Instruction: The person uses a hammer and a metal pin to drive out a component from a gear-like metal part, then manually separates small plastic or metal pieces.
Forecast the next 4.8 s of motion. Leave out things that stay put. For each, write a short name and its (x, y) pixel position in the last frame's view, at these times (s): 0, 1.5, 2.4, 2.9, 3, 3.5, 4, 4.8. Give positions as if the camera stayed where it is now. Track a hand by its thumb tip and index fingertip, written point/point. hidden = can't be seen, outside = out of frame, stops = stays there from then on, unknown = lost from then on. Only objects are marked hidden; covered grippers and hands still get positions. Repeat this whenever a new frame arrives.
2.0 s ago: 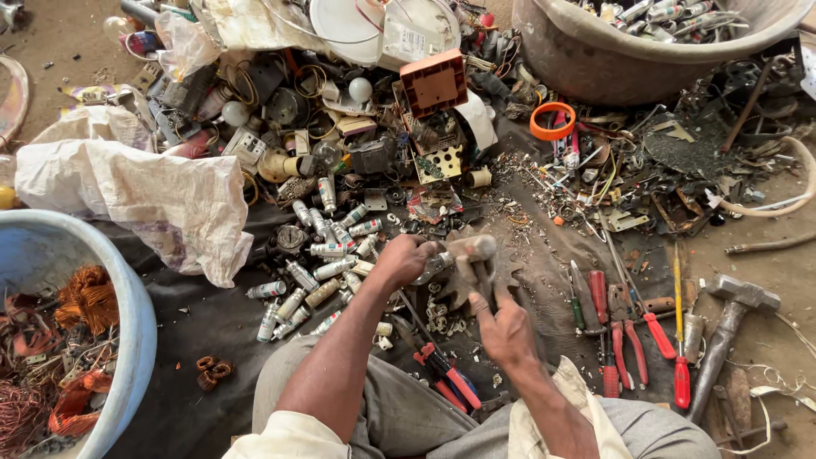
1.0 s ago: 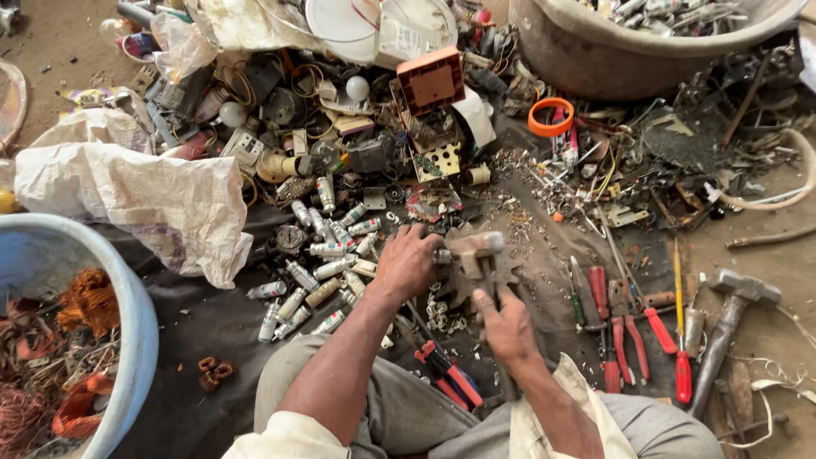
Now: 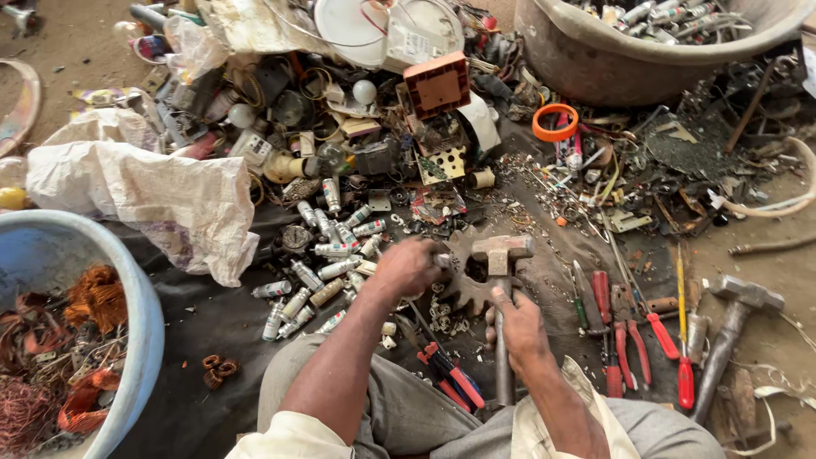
short hammer with rusty head and metal handle: (500, 288) (497, 284) (501, 279) (502, 282) (502, 282) (481, 321) (481, 321) (491, 313)
small silver cylindrical capacitor: (442, 260) (416, 222) (437, 233) (452, 236) (456, 242) (478, 273) hidden hidden
left hand: (438, 266)/(439, 251) (435, 237)/(430, 239) (447, 248)/(448, 235) (447, 248)/(454, 243) (444, 242)/(449, 238) (471, 271)/(473, 275) (422, 298)/(418, 276) (130, 185)/(105, 152)
right hand: (497, 290)/(490, 301) (490, 293)/(485, 296) (494, 296)/(490, 302) (499, 288)/(493, 296) (500, 290)/(493, 297) (497, 291)/(500, 279) (654, 173)/(644, 174) (473, 324)/(500, 312)

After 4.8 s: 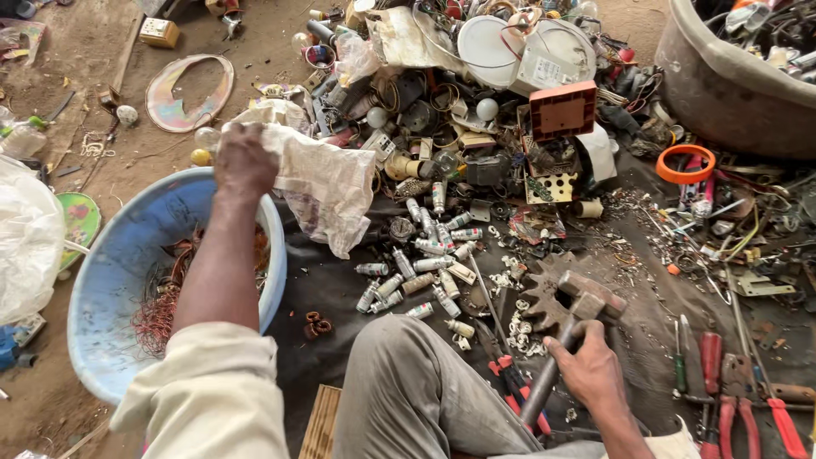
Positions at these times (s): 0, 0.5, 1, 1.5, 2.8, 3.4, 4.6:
short hammer with rusty head and metal handle: (570, 334) (572, 330) (573, 326) (578, 331) (589, 329) (707, 368) (571, 310)
small silver cylindrical capacitor: hidden hidden hidden hidden (524, 296) (537, 287) (529, 280)
left hand: (274, 158)/(262, 129) (308, 154)/(301, 173) (437, 254)/(443, 249) (455, 258)/(449, 265) (503, 300)/(513, 295) (511, 292)/(515, 293) (510, 292)/(509, 290)
right hand: (548, 340)/(578, 336) (548, 341)/(578, 335) (546, 339)/(576, 327) (551, 339)/(580, 329) (582, 332)/(569, 343) (632, 374)/(619, 364) (580, 336)/(586, 339)

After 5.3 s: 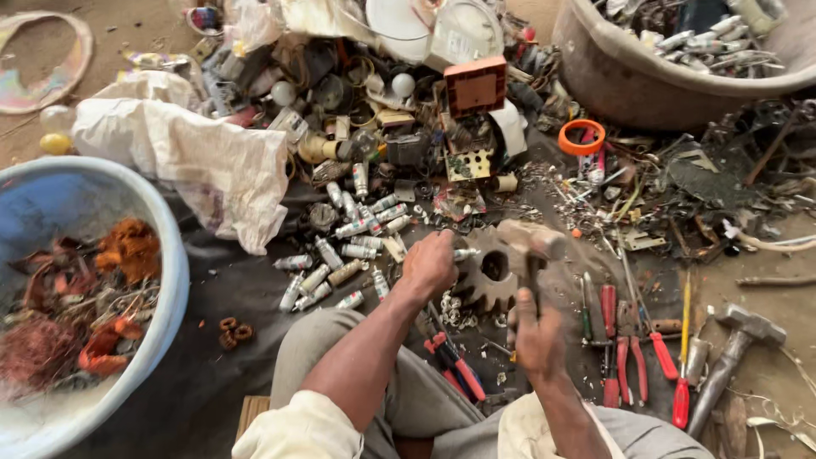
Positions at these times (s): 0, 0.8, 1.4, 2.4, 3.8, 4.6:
short hammer with rusty head and metal handle: (529, 273) (499, 278) (527, 274) (522, 300) (512, 311) (517, 328)
small silver cylindrical capacitor: (463, 254) (462, 256) (469, 251) (463, 258) (482, 252) (495, 278)
left hand: (441, 260)/(446, 251) (448, 259)/(454, 252) (448, 259)/(455, 251) (446, 260)/(454, 254) (464, 256)/(472, 246) (491, 291)/(495, 284)
right hand: (522, 297)/(512, 304) (504, 299)/(511, 296) (519, 291)/(517, 304) (524, 296)/(512, 313) (497, 311)/(512, 316) (510, 294)/(510, 279)

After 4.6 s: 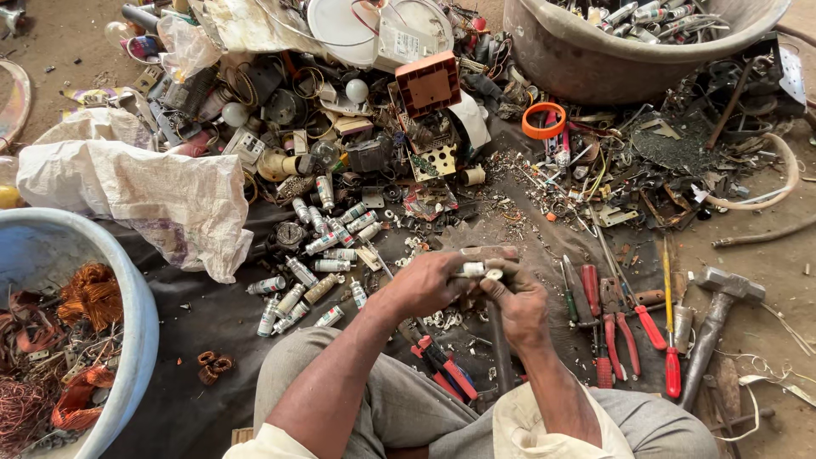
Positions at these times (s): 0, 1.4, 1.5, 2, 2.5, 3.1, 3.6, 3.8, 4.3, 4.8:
short hammer with rusty head and metal handle: (497, 319) (497, 319) (497, 319) (497, 319) (497, 319) (497, 319) (497, 319) (497, 319) (493, 292) (474, 276)
small silver cylindrical capacitor: (471, 269) (462, 267) (462, 266) hidden hidden hidden hidden hidden (441, 261) (434, 266)
small white plastic end cap: (493, 274) (480, 267) (481, 266) (486, 261) (484, 267) (495, 260) (477, 271) (470, 275) hidden hidden
left hand: (467, 283)/(471, 274) (473, 277)/(477, 257) (475, 276)/(478, 260) (483, 266)/(490, 256) (480, 270)/(488, 267) (472, 261)/(472, 259) (479, 273)/(478, 261) (464, 275)/(466, 267) (440, 270)/(439, 254) (440, 271)/(439, 257)
right hand: (487, 283)/(486, 267) (483, 273)/(484, 262) (485, 272)/(485, 262) (495, 270)/(491, 261) (491, 274)/(488, 267) (491, 268)/(489, 256) (482, 273)/(481, 253) (483, 274)/(485, 252) (482, 286)/(488, 290) (472, 296)/(486, 269)

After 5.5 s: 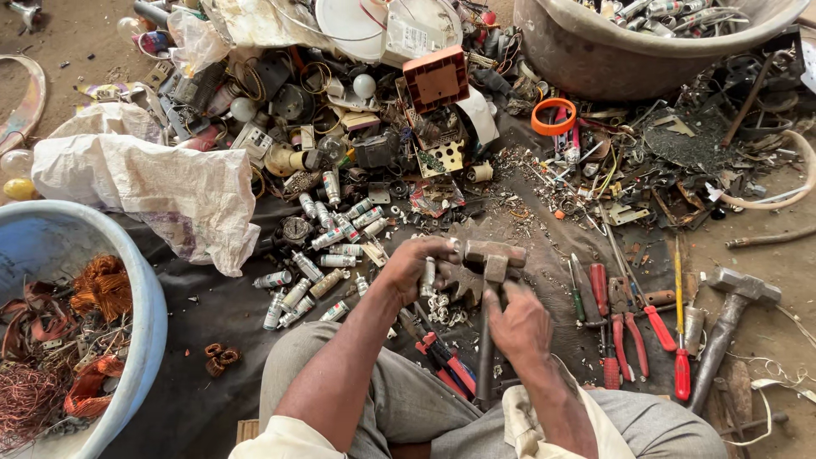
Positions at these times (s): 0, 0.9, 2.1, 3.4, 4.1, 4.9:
small silver cylindrical capacitor: (428, 272) hidden hidden (432, 275) (436, 262) (478, 296)
small white plastic end cap: hidden (479, 274) (482, 275) hidden (487, 289) hidden
left hand: (447, 247)/(452, 249) (475, 271)/(478, 276) (475, 270)/(468, 277) (460, 248)/(466, 249) (437, 246)/(444, 229) (367, 226)/(368, 221)
right hand: (489, 289)/(499, 286) (477, 283)/(476, 275) (481, 285)/(479, 276) (485, 284)/(485, 269) (486, 289)/(480, 271) (482, 299)/(481, 287)

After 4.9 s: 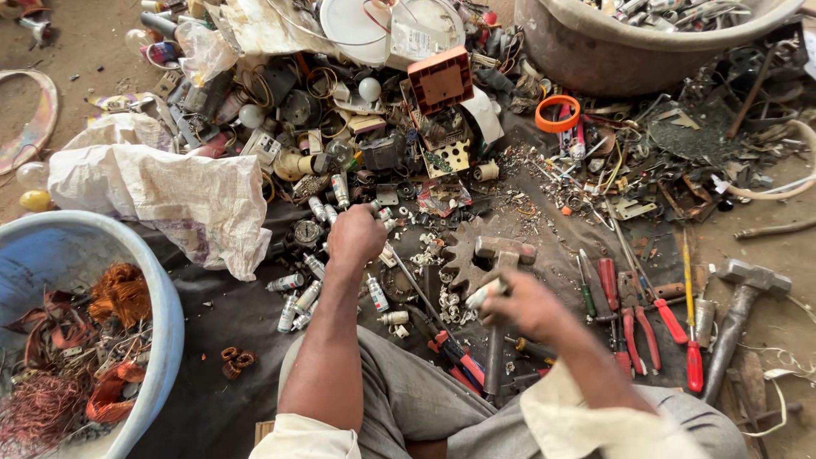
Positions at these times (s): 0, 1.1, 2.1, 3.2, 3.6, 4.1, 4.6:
short hammer with rusty head and metal handle: (498, 312) (491, 294) (512, 276) (552, 268) (498, 264) (494, 268) (494, 272)
small silver cylindrical capacitor: hidden (412, 241) (464, 243) (459, 256) (459, 245) (454, 256) (453, 254)
left hand: (374, 228)/(375, 223) (407, 248)/(401, 234) (450, 249)/(449, 245) (442, 258)/(438, 264) (439, 261)/(435, 264) (439, 260)/(437, 265) (440, 255)/(444, 248)
right hand: (489, 298)/(488, 285) (473, 309)/(496, 297) (496, 293)/(496, 298) (531, 294)/(519, 292) (490, 285)/(492, 302) (493, 286)/(500, 290) (491, 285)/(499, 297)

